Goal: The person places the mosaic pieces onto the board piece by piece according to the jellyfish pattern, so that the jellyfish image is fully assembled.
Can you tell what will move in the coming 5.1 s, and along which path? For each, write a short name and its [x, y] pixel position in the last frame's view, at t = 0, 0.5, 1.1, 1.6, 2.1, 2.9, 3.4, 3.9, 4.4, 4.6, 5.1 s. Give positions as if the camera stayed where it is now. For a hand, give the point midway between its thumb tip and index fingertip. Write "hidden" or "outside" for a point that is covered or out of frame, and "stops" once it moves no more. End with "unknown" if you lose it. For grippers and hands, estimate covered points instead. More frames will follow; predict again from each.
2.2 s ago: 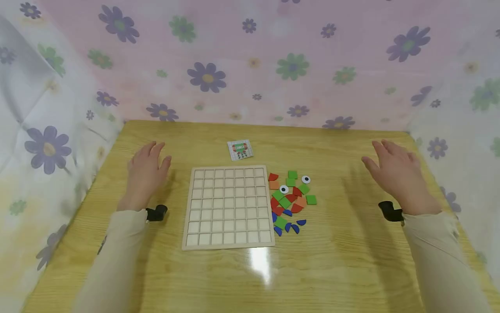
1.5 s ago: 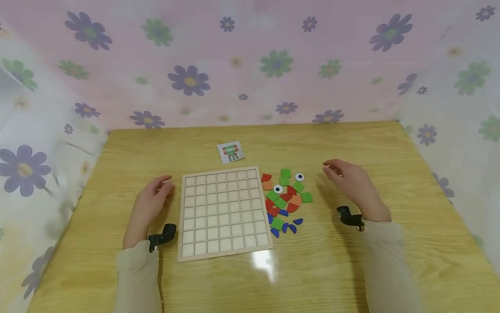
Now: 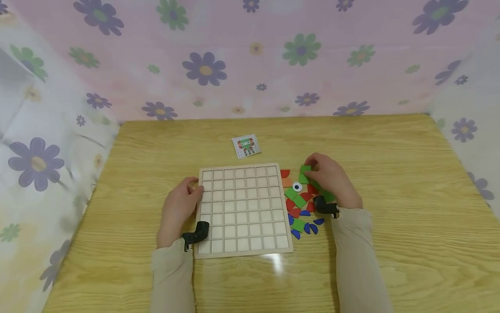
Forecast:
green square tile: [305, 170] [299, 165] [264, 171] [235, 179] [227, 184] stops
right hand: [311, 169] [303, 162] [267, 165] [238, 177] [231, 182] [234, 181] [248, 184] [269, 179] [286, 173] [301, 173] [309, 177]

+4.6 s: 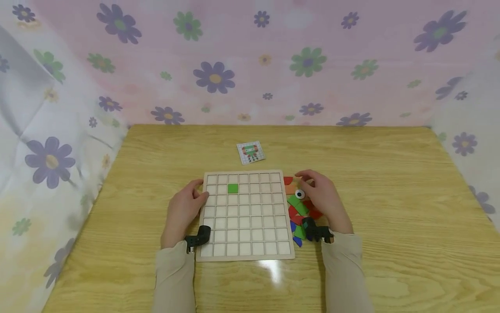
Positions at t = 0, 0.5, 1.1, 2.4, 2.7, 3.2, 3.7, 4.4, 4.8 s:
green square tile: [306, 186] [306, 186] [305, 186] [276, 181] [275, 179] [266, 175] [256, 179] [245, 184] [242, 188]
right hand: [304, 180] [312, 183] [309, 187] [279, 177] [278, 174] [270, 172] [261, 175] [250, 182] [247, 185]

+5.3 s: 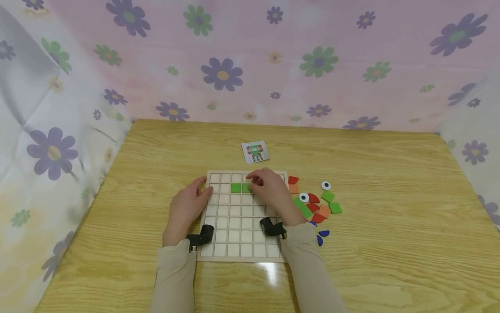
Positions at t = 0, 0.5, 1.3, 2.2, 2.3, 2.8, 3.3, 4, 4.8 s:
green square tile: [328, 197] [328, 197] [328, 197] [328, 197] [328, 195] [325, 191] [321, 189] [306, 180] [272, 187]
right hand: [252, 183] [264, 179] [310, 174] [334, 190] [334, 190] [328, 191] [325, 190] [306, 180] [274, 184]

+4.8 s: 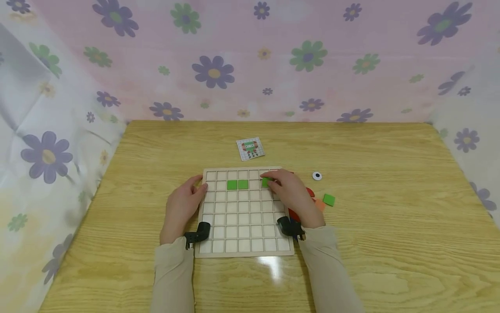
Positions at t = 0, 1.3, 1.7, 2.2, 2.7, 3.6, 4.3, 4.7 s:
green square tile: [266, 183] [253, 184] stops
right hand: [269, 180] [258, 182] [259, 179] [263, 174] [280, 168] [294, 173] stops

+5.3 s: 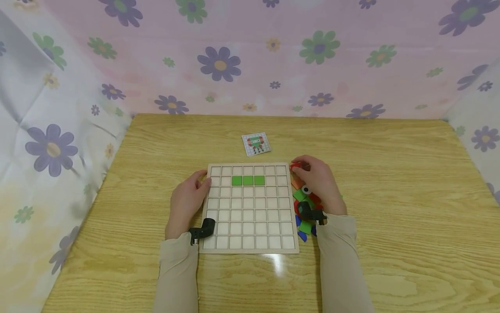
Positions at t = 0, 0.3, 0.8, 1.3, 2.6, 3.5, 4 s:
red quarter-circle tile: [296, 165] [296, 164] [296, 162] [286, 166] [261, 171] [232, 173] [225, 178]
right hand: [298, 166] [296, 166] [298, 162] [288, 163] [266, 173] [238, 171] [230, 176]

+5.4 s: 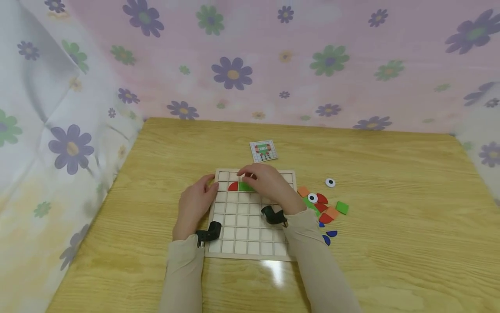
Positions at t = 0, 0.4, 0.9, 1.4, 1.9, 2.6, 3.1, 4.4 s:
red quarter-circle tile: [322, 198] [322, 198] [322, 198] [322, 198] [322, 198] [322, 192] [317, 186] [280, 186]
right hand: [245, 178] [268, 181] [306, 180] [331, 194] [327, 199] [322, 195] [314, 189] [282, 185]

